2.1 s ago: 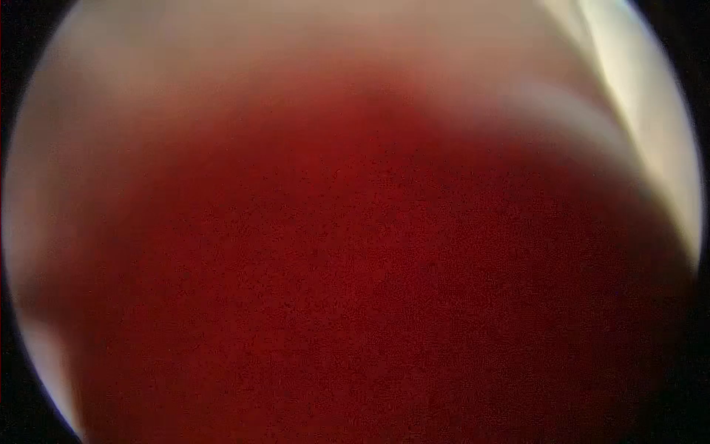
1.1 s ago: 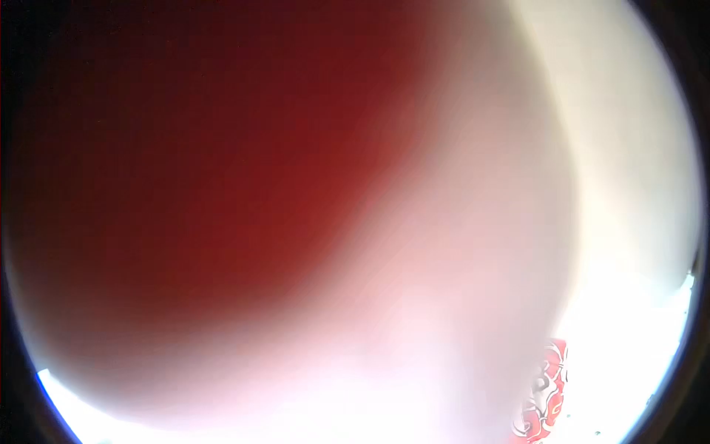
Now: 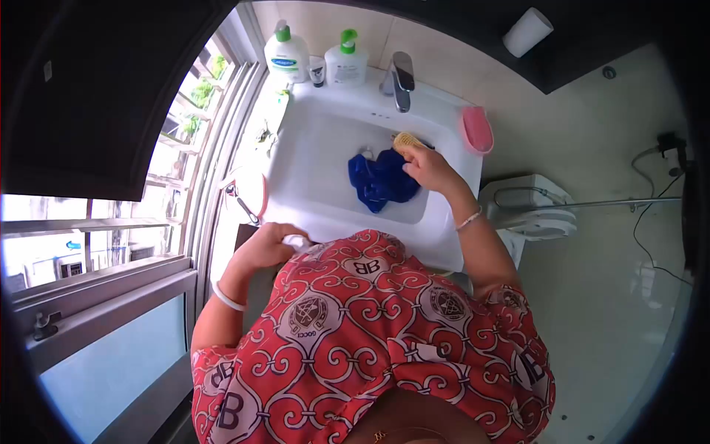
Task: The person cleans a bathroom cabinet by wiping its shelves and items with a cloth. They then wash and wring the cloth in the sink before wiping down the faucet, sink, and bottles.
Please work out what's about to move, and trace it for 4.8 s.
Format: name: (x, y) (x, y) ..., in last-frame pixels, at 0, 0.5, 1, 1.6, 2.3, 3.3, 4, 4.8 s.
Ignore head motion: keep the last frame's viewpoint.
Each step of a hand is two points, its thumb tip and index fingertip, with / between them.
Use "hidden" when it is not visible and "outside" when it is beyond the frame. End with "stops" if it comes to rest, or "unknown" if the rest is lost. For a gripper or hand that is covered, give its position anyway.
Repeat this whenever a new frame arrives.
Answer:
wooden scrub brush: (408, 143) (404, 148) (418, 158) (453, 158) (427, 102) (441, 104) stops
blue cloth: (382, 180) (382, 180) (382, 180) (382, 180) (382, 180) (381, 176) (372, 173) (393, 169)
left hand: (295, 252)/(306, 242) (292, 301)/(291, 299) (299, 299)/(300, 295) (291, 284)/(290, 280) (293, 297)/(292, 296) (275, 298)/(272, 299) (363, 172)/(371, 169) (371, 151)/(388, 149)
right hand: (406, 167)/(401, 151) (404, 161)/(412, 144) (438, 158)/(411, 154) (477, 163)/(437, 148) (429, 119)/(433, 92) (398, 193)/(394, 177) (372, 165)/(373, 159) (410, 152)/(395, 142)

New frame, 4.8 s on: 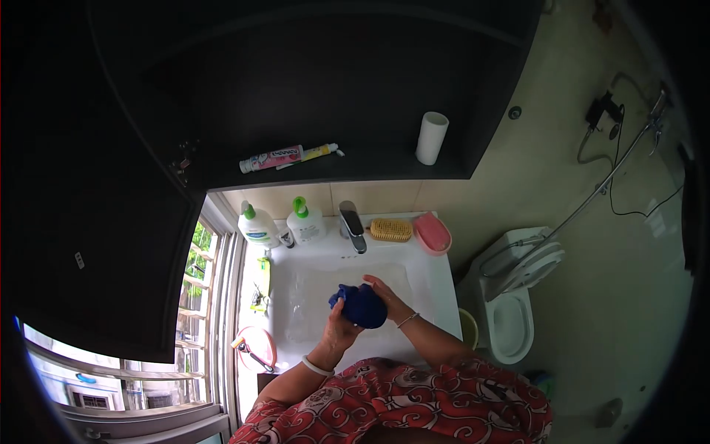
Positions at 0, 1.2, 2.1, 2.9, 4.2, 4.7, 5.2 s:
blue cloth: (361, 305) (348, 301) (346, 301) (355, 320) (312, 328) (348, 325) (397, 316)
yellow and white toothpaste tube: (314, 153) (314, 153) (314, 153) (314, 153) (314, 153) (314, 153) (330, 147)
left hand: (340, 298)/(354, 290) (336, 295)/(339, 282) (376, 327)/(380, 321) (376, 338)/(377, 333) (309, 274)/(324, 276) (367, 271)/(361, 258) (326, 156)/(319, 137)
right hand: (374, 285)/(362, 278) (360, 275)/(359, 278) (347, 288)/(344, 292) (337, 323)/(347, 320) (358, 291)/(350, 304) (392, 282)/(361, 273) (435, 293)/(389, 280)

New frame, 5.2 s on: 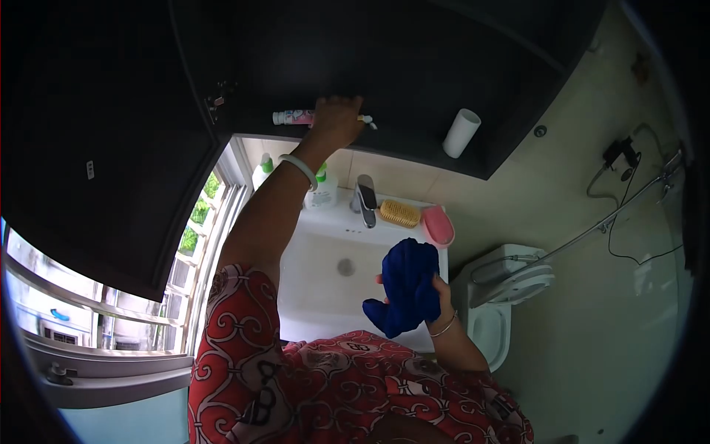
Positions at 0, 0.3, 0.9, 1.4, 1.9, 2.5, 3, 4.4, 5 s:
blue cloth: (406, 286) (432, 245) (400, 53) (402, 36) (342, 69) (376, 124) stops
yellow and white toothpaste tube: (364, 119) (358, 122) (318, 95) (291, 122) (275, 159) (312, 192) (335, 232) (350, 246) (353, 265)
left hand: (360, 126)/(357, 106) (353, 125)/(354, 115) (320, 88)/(318, 78) (281, 107)/(291, 98) (253, 142)/(280, 130) (326, 197)/(314, 174) (335, 225)/(343, 209) (356, 263)/(352, 231) (343, 264)/(360, 256)
right hand: (442, 274)/(398, 254) (458, 247)/(429, 219) (403, 78)/(399, 44) (407, 41)/(420, 10) (363, 78)/(338, 62) (315, 221)/(321, 168) (351, 218)/(345, 209) (358, 248)/(368, 233) (353, 268)/(354, 255)

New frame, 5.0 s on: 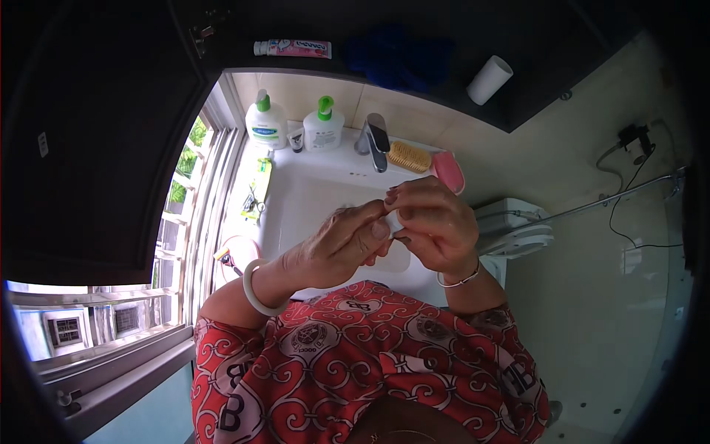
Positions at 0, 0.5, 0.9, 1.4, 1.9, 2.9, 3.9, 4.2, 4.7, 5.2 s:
blue cloth: (397, 59) (397, 59) (397, 59) (395, 48) (387, 59) (353, 55) (314, 201) (343, 205) (335, 217) (337, 264)
yellow and white toothpaste tube: (388, 225) (380, 198) (458, 135) (475, 84) (444, 73) (457, 83) stops
pink toothpaste tube: (294, 49) (294, 49) (294, 49) (294, 49) (294, 49) (272, 52) (311, 136) (329, 151) (330, 180) (353, 236)
left hand: (381, 227)/(397, 215) (369, 196)/(388, 194) (441, 126)/(446, 105) (409, 96)/(406, 76) (373, 80)/(380, 58) (265, 67)/(256, 39) (298, 151)/(253, 64) (306, 160)/(268, 106) (278, 165)/(282, 104) (313, 214)/(336, 186)
right hand: (392, 231)/(399, 217) (382, 223)/(398, 181) (449, 154)/(462, 127) (481, 100)/(479, 84) (458, 86)/(453, 78) (368, 65)/(376, 42) (360, 150)/(339, 128) (368, 178)/(355, 146) (349, 218)/(354, 174) (351, 267)/(350, 210)

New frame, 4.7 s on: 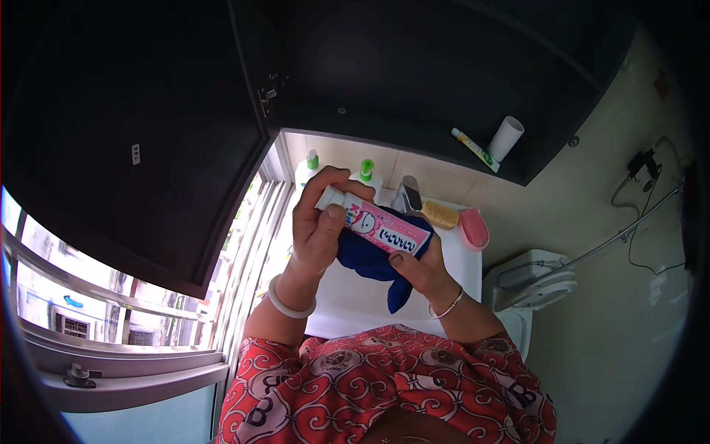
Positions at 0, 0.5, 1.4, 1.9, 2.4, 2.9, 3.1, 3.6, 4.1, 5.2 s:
blue cloth: (377, 255) (377, 289) (376, 292) (386, 273) (388, 263) (405, 177) (400, 74) (381, 108) (377, 113) (388, 54)
pink toothpaste tube: (377, 224) (392, 265) (340, 241) (359, 254) (363, 257) (336, 220) (317, 211) (297, 160) (284, 125) (250, 236)
left hand: (344, 209)/(347, 167) (367, 243)/(383, 226) (304, 209)/(334, 179) (353, 220)/(383, 211) (365, 226)/(386, 214) (331, 191)/(344, 180) (304, 173)/(320, 171) (332, 107)/(334, 105) (337, 113)/(332, 113) (280, 245)/(284, 243)
right hand: (389, 256)/(393, 222) (388, 293)/(389, 251) (381, 272)/(380, 254) (382, 248)/(377, 222) (382, 244)/(385, 233) (449, 108)/(449, 101) (428, 30)/(430, 27) (374, 118)/(388, 93) (374, 122)/(387, 103) (399, 31)/(417, 7)

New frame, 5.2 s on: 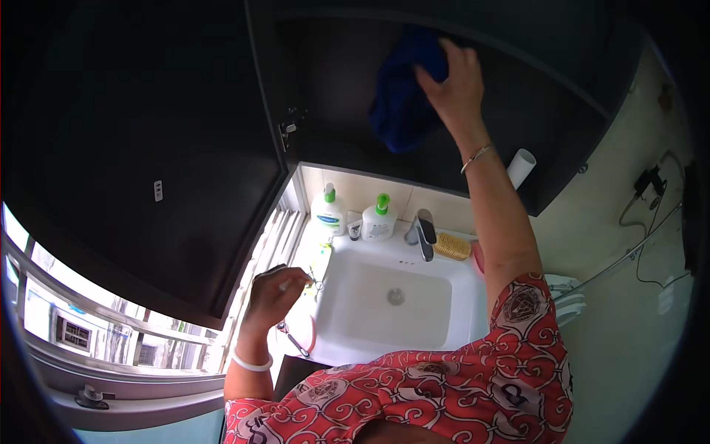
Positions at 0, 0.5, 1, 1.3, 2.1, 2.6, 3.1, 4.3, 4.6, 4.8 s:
blue cloth: (407, 91) (338, 132) (350, 140) (370, 142) (373, 138) (397, 141) (376, 144) (396, 147) (390, 151) (417, 150)
pink toothpaste tube: (272, 273) (260, 296) (247, 323) (239, 340) (210, 337) (209, 336) (212, 334) stops
left hand: (301, 282)/(305, 279) (266, 324)/(272, 321) (259, 346)/(263, 342) (243, 362)/(248, 357) (200, 361)/(208, 357) (196, 357)/(200, 355) stops
right hand: (420, 69)/(437, 44) (333, 147)/(333, 133) (318, 160)/(321, 150) (371, 134)/(376, 126) (315, 144)/(316, 140) (337, 145)/(334, 145) (322, 154)/(312, 153) (329, 145)/(323, 144) (348, 169)/(336, 164) (391, 179)/(375, 170)

